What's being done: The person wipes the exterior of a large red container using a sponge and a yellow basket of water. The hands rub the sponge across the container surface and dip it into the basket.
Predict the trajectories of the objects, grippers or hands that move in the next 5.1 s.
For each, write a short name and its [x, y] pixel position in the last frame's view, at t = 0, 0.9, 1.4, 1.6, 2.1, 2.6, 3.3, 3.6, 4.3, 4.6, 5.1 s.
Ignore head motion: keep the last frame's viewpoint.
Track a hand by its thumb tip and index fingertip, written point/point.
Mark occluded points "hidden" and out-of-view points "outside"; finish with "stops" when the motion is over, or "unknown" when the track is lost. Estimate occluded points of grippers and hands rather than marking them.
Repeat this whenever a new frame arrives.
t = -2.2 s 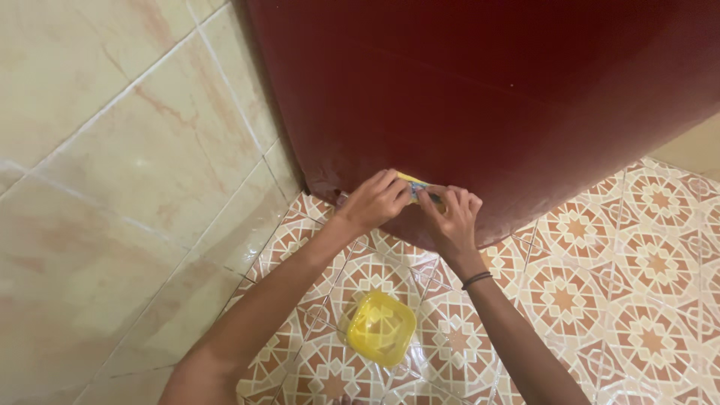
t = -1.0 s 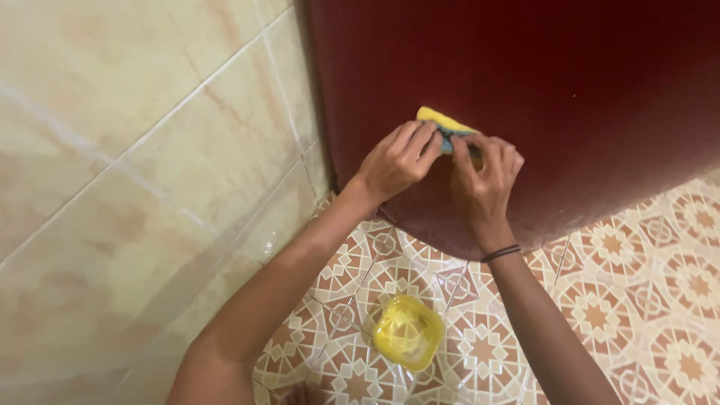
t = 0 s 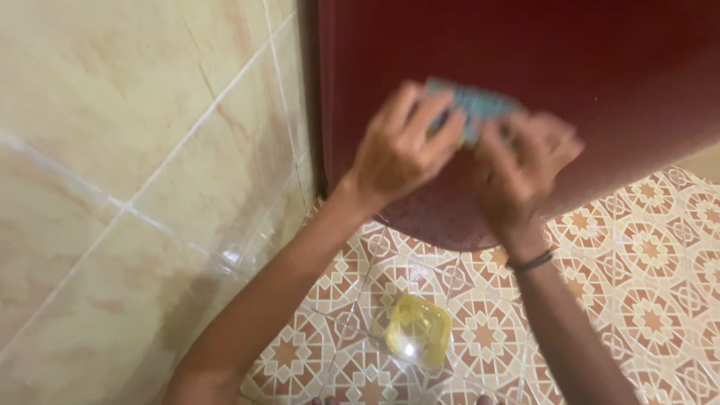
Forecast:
yellow and blue sponge: [472, 107] [403, 143] [398, 164] [422, 71] [413, 39] [358, 142] outside outside [332, 127] [329, 161] [331, 181]
left hand: [456, 126]/[453, 116] [385, 158]/[393, 143] [386, 173]/[386, 167] [393, 102]/[399, 81] [389, 62]/[393, 40] [342, 159]/[349, 141] [348, 22]/outside [344, 6]/outside [315, 152]/[321, 134] [314, 185]/[320, 169] [319, 202]/[326, 187]
right hand: [480, 135]/[481, 132] [417, 157]/[409, 150] [398, 185]/[398, 172] [432, 105]/[433, 104] [434, 62]/[420, 53] [378, 163]/[365, 151] outside [398, 8]/outside [348, 152]/[328, 132] [340, 184]/[324, 162] [340, 202]/[330, 182]

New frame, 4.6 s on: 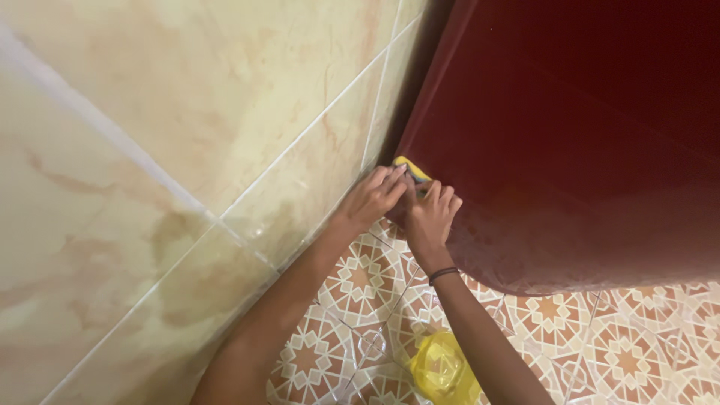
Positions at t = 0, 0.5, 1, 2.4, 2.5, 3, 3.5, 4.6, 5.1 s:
yellow and blue sponge: [412, 173] [402, 193] [404, 204] [471, 218] [467, 219] [463, 237] [620, 208] [491, 265] [508, 293]
left hand: [390, 192]/[401, 178] [385, 210]/[396, 197] [392, 219]/[398, 209] [447, 223]/[459, 211] [445, 226]/[459, 214] [443, 245]/[453, 235] [583, 214]/[597, 207] [465, 264]/[479, 257] [491, 294]/[504, 279]
right hand: [416, 198]/[409, 173] [405, 216]/[401, 194] [411, 233]/[402, 213] [468, 235]/[476, 224] [465, 235]/[473, 226] [460, 256]/[464, 246] [608, 226]/[620, 218] [482, 280]/[495, 269] [496, 300]/[509, 291]

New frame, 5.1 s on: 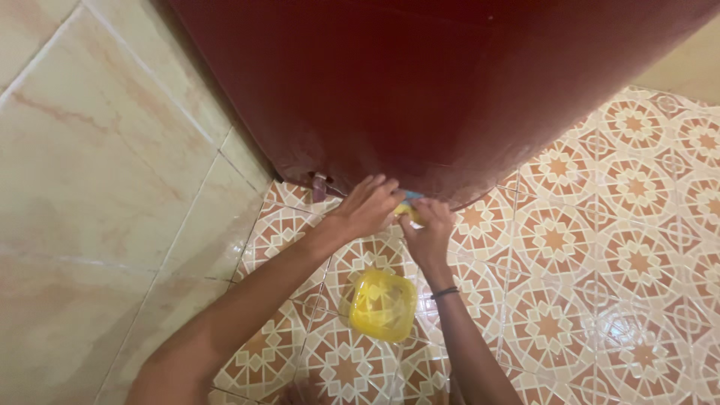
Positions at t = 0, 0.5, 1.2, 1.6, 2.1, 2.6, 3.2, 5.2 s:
yellow and blue sponge: [408, 205] [547, 81] [476, 166] [445, 200] [463, 214] [678, 75] [505, 175] outside
left hand: [394, 213]/[401, 193] [512, 100]/[521, 80] [446, 176]/[456, 167] [421, 211]/[428, 201] [442, 228]/[449, 217] [631, 106]/[661, 84] [480, 190]/[487, 180] outside
right hand: [402, 216]/[408, 202] [541, 99]/[548, 94] [470, 177]/[478, 175] [442, 212]/[449, 206] [460, 225]/[464, 216] [655, 102]/[685, 86] [496, 190]/[507, 183] unknown

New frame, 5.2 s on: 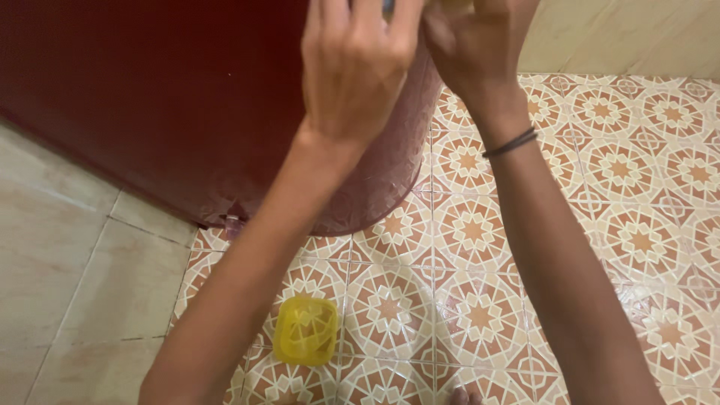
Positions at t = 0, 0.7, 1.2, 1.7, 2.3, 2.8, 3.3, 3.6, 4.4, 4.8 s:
yellow and blue sponge: [433, 4] [384, 199] [384, 215] [352, 248] [382, 232] [380, 248] [486, 115] outside [429, 33] [434, 117]
left hand: [387, 16]/[396, 2] [374, 219]/[376, 207] [374, 236]/[375, 226] [331, 257]/[339, 246] [374, 254]/[368, 243] [376, 250]/[381, 232] [458, 118]/[473, 101] outside [416, 77]/[419, 53] [425, 163]/[424, 145]

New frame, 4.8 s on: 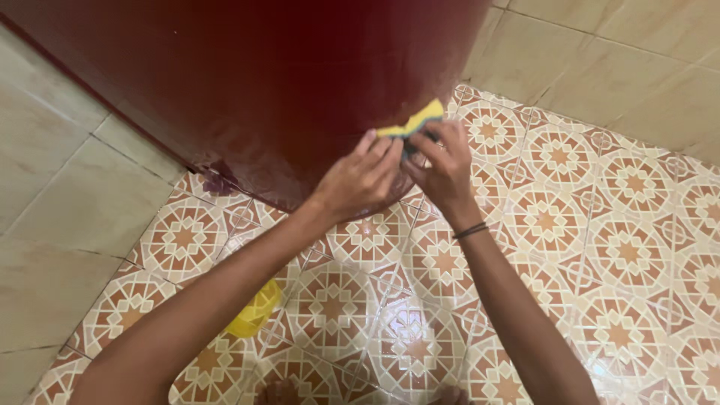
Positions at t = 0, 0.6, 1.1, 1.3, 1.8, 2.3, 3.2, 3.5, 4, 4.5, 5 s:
yellow and blue sponge: [411, 126] [399, 183] [407, 201] [417, 208] [379, 221] [352, 237] [370, 253] [389, 241] [380, 241] [376, 241] [372, 244]
left hand: [389, 169]/[394, 151] [375, 213]/[381, 202] [390, 212]/[400, 197] [400, 211]/[415, 197] [370, 225]/[371, 216] [344, 232]/[348, 229] [352, 253]/[349, 255] [321, 257]/[319, 259] [302, 247]/[305, 245] [305, 258]/[305, 256] [292, 245]/[294, 245]
right hand: [403, 153]/[411, 138] [395, 200]/[399, 189] [402, 212]/[410, 198] [398, 211]/[406, 191] [368, 234]/[372, 225] [350, 250]/[351, 233] [375, 261]/[374, 246] [393, 249]/[393, 237] [381, 252]/[386, 240] [375, 253]/[381, 241] [368, 258]/[378, 245]

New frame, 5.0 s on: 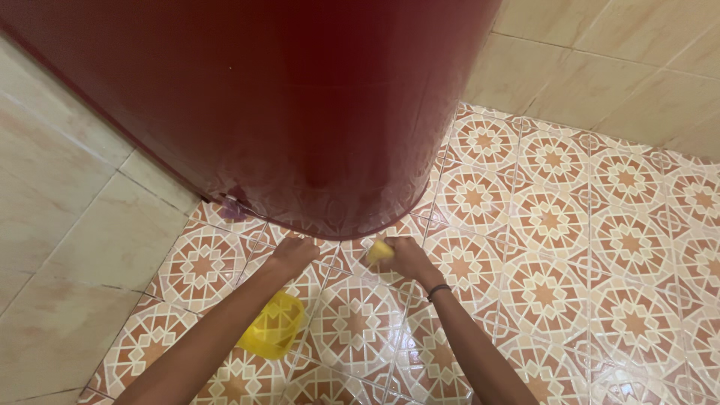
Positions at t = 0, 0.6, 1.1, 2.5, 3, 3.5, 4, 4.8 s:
yellow and blue sponge: [379, 252] [376, 255] [375, 257] [370, 262] [372, 264] [409, 233] [410, 239] [406, 241]
left hand: [300, 259]/[302, 259] [310, 260]/[313, 261] [306, 263]/[311, 261] [252, 258]/[253, 251] [327, 263]/[330, 263] [313, 259]/[317, 259] [319, 259]/[319, 259] [316, 266]/[320, 266]
right hand: [376, 266]/[385, 252] [377, 267]/[381, 254] [377, 267]/[381, 255] [372, 270]/[376, 258] [374, 272]/[379, 261] [407, 230]/[409, 226] [410, 231]/[411, 230] [405, 233]/[408, 232]

